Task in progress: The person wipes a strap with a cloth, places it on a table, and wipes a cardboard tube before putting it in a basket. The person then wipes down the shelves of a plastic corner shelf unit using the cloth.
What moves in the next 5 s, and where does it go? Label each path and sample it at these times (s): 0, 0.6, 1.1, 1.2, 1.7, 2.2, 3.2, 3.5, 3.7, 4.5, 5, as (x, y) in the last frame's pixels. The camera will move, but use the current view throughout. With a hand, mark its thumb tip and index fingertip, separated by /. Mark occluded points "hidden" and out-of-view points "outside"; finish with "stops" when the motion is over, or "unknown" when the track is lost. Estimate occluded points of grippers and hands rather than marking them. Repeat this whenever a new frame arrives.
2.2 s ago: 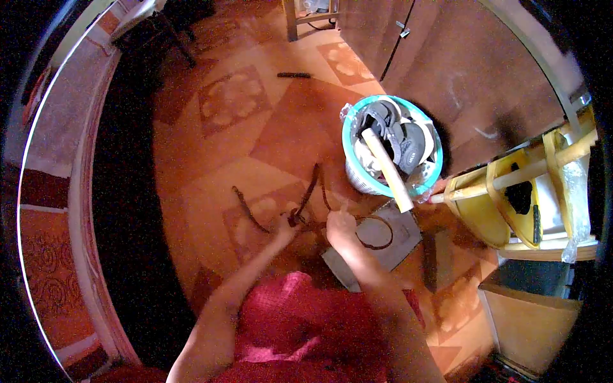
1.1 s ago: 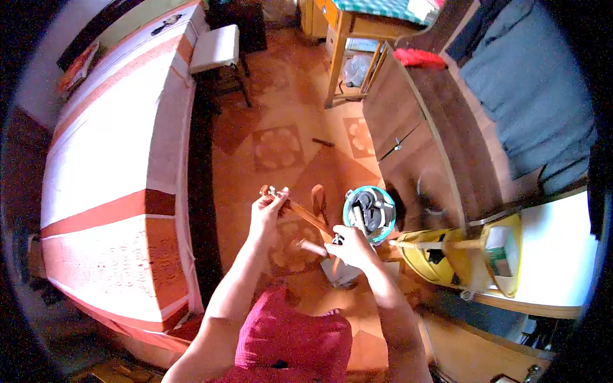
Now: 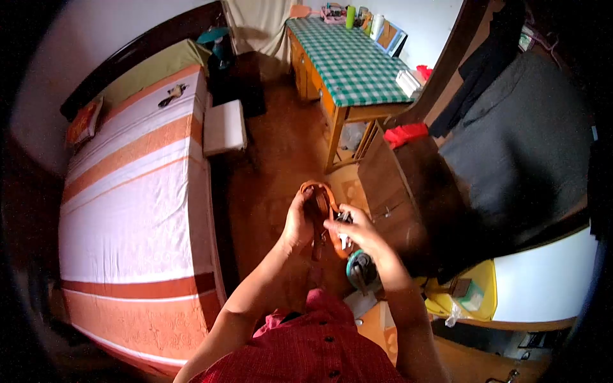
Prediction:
orange-brown leather strap: (320, 209) (352, 111) (360, 74) (363, 79) (364, 74) (362, 80) (362, 80) (362, 80) (362, 80) hidden hidden
dark bundled cord with metal clasps: (344, 228) (366, 121) (378, 89) (378, 86) (375, 84) (375, 84) (375, 84) (375, 84) (375, 84) hidden hidden
left hand: (304, 190)/(323, 186) (360, 114)/(349, 113) (367, 74)/(363, 74) (371, 79)/(367, 79) (367, 75)/(357, 77) (376, 145)/(373, 132) (387, 287)/(389, 278) (365, 326)/(367, 317) (370, 337)/(369, 330) (340, 297)/(342, 290) (329, 304)/(328, 297)
right hand: (327, 221)/(337, 205) (355, 113)/(356, 113) (386, 85)/(381, 85) (383, 83)/(382, 86) (401, 88)/(394, 84) (402, 189)/(397, 185) (368, 322)/(368, 319) (384, 346)/(383, 345) (382, 344)/(382, 343) (382, 321)/(398, 315) (377, 321)/(387, 318)

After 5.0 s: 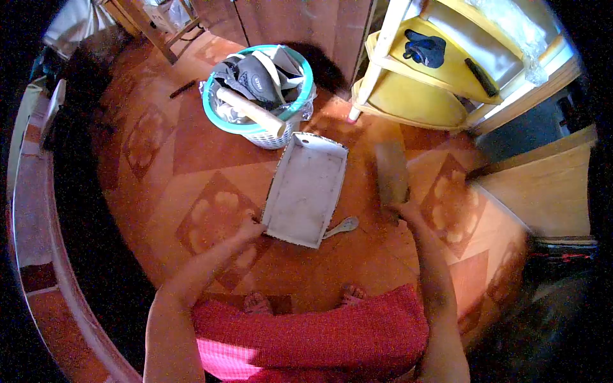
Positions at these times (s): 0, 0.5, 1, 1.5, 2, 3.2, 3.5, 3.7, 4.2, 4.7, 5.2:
tan cardboard tube: (251, 111) (251, 111) (251, 111) (251, 111) (251, 111) (251, 111) (246, 104) (237, 93) (214, 75) (213, 92) (221, 93)
shallow white cardboard tray: (306, 191) (316, 185) (333, 189) (320, 188) (315, 189) (310, 187) (313, 203) stops
small flat brown cardboard box: (392, 174) (360, 181) (333, 175) (308, 188) stops
white plastic spoon: (342, 227) (342, 227) (342, 227) (342, 227) (352, 223) (309, 194) (314, 200) stops
left hand: (267, 228)/(260, 216) (290, 223)/(286, 207) (305, 230)/(299, 213) (277, 212)/(283, 211) (270, 214)/(272, 205) (271, 215)/(263, 209) (256, 190)/(241, 179) (236, 154)/(218, 140) (241, 121)/(220, 113) (240, 130)/(234, 122) (239, 122)/(214, 99)
right hand: (389, 201)/(404, 183) (365, 216)/(366, 198) (323, 201)/(352, 185) (367, 186)/(370, 181) (354, 239)/(352, 240) (305, 178)/(312, 161) (263, 125)/(266, 102) (244, 93)/(244, 76) (197, 58)/(198, 53) (197, 76)/(199, 71) (214, 76)/(215, 69)

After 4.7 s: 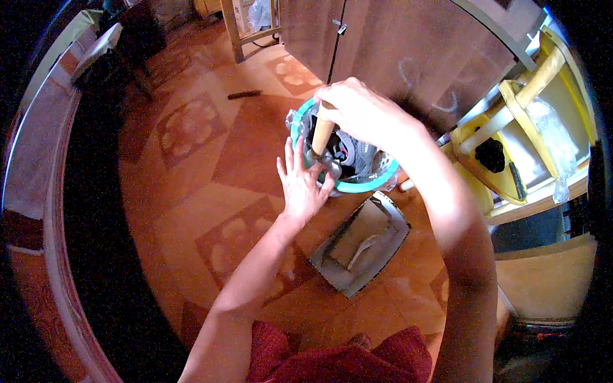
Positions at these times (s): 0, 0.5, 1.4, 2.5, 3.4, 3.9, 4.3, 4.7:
tan cardboard tube: (324, 130) (357, 149) hidden (365, 212) stops
dark grey and blue cloth: (489, 155) (489, 155) (489, 155) (489, 155) (466, 258) (486, 236) (471, 208) (442, 187)
left hand: (328, 176)/(321, 164) (325, 165)/(306, 131) (382, 192)/(393, 163) (360, 290)/(375, 279) (405, 286)/(421, 271) (422, 255)/(426, 238) (421, 216)/(414, 190) (428, 220)/(422, 189)
right hand: (327, 111)/(325, 103) (379, 139)/(376, 128) (395, 183)/(386, 180) (515, 199)/(521, 190) (484, 251)/(474, 253) (492, 234)/(499, 229) (466, 202)/(482, 193) (440, 168)/(441, 162)

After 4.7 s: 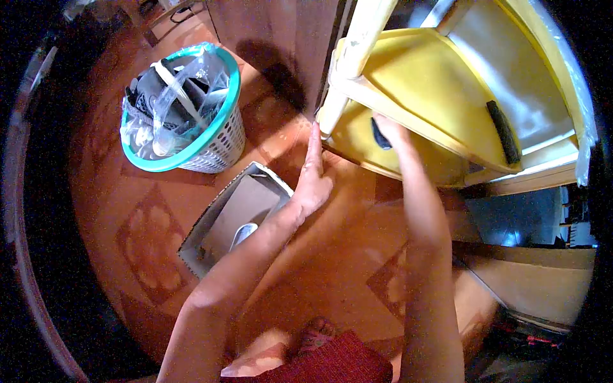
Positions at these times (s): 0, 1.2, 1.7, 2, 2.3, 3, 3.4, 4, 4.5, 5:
tan cardboard tube: (165, 146) (165, 146) (165, 146) (165, 146) (165, 146) (165, 146) (165, 146) (105, 138) (97, 155) (101, 190)
dark grey and blue cloth: (382, 133) (410, 161) (435, 226) (390, 240) (391, 238) (366, 262) (343, 272) (295, 281) (154, 256) (151, 260)
left hand: (330, 171)/(316, 126) (327, 167)/(306, 128) (336, 190)/(332, 149) (379, 226)/(373, 212) (349, 189)/(348, 182) (322, 141)/(313, 122) (173, 192)/(154, 172) (67, 144)/(75, 120) (61, 173)/(73, 153) (78, 182)/(88, 171)
right hand: (372, 106)/(378, 99) (420, 171)/(402, 162) (444, 225)/(438, 205) (413, 238)/(402, 226) (393, 233)/(389, 221) (369, 259)/(379, 242) (342, 273)/(351, 259) (283, 275)/(294, 243) (115, 226)/(112, 158) (120, 222)/(120, 196)

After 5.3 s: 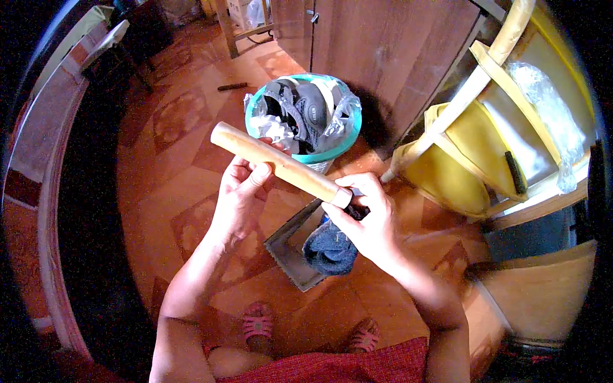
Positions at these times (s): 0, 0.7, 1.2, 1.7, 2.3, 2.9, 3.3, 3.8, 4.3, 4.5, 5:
tan cardboard tube: (282, 165) (323, 193) (362, 220) (390, 196) (385, 205) (389, 194) (388, 197) (380, 207) (375, 205) (376, 203) (282, 168)
dark grey and blue cloth: (331, 244) (375, 201) (402, 201) (435, 187) (416, 194) (445, 214) (424, 222) (407, 226) (400, 229) (401, 229) (407, 228)
left hand: (266, 163)/(268, 140) (316, 177)/(320, 170) (365, 211)/(368, 195) (370, 257)/(367, 210) (366, 255)/(368, 206) (353, 256)/(360, 214) (359, 241)/(364, 226) (362, 238)/(361, 206) (357, 234)/(357, 204) (357, 234)/(356, 204) (292, 174)/(285, 167)
right hand: (328, 206)/(341, 186) (395, 187)/(392, 166) (385, 195)/(406, 153) (415, 183)/(430, 174) (399, 201)/(415, 182) (442, 188)/(438, 184) (411, 204)/(411, 195) (383, 225)/(396, 202) (379, 221)/(390, 200) (381, 217)/(389, 198) (390, 212)/(399, 175)

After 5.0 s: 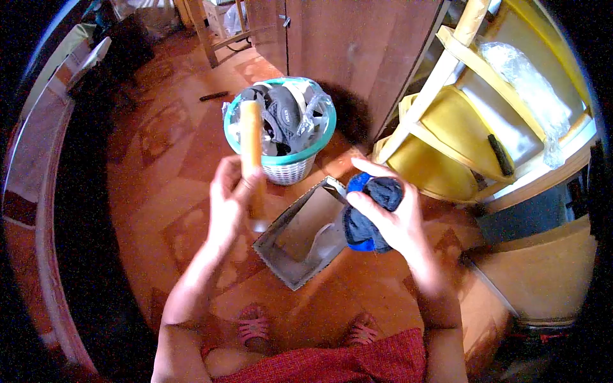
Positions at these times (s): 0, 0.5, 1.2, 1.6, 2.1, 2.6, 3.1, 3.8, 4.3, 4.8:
tan cardboard tube: (253, 165) (244, 121) (278, 140) stops
dark grey and blue cloth: (372, 212) (380, 213) (445, 228) (442, 188) (416, 169) (449, 176) (441, 176) (459, 168) (444, 161) (444, 194)
left hand: (262, 170)/(257, 165) (254, 126)/(239, 116) (339, 199)/(358, 169) (398, 162)/(393, 142) (402, 161)/(397, 151) (397, 167)/(387, 150) (398, 163)/(386, 141) (396, 161)/(381, 141) (400, 160)/(386, 138) (444, 177)/(433, 176)
right hand: (352, 197)/(361, 162) (366, 197)/(371, 170) (466, 204)/(456, 202) (439, 164)/(455, 156) (411, 169)/(408, 145) (439, 180)/(435, 170) (440, 124)/(443, 114) (454, 161)/(460, 152) (441, 169)/(448, 157) (454, 166)/(439, 165)

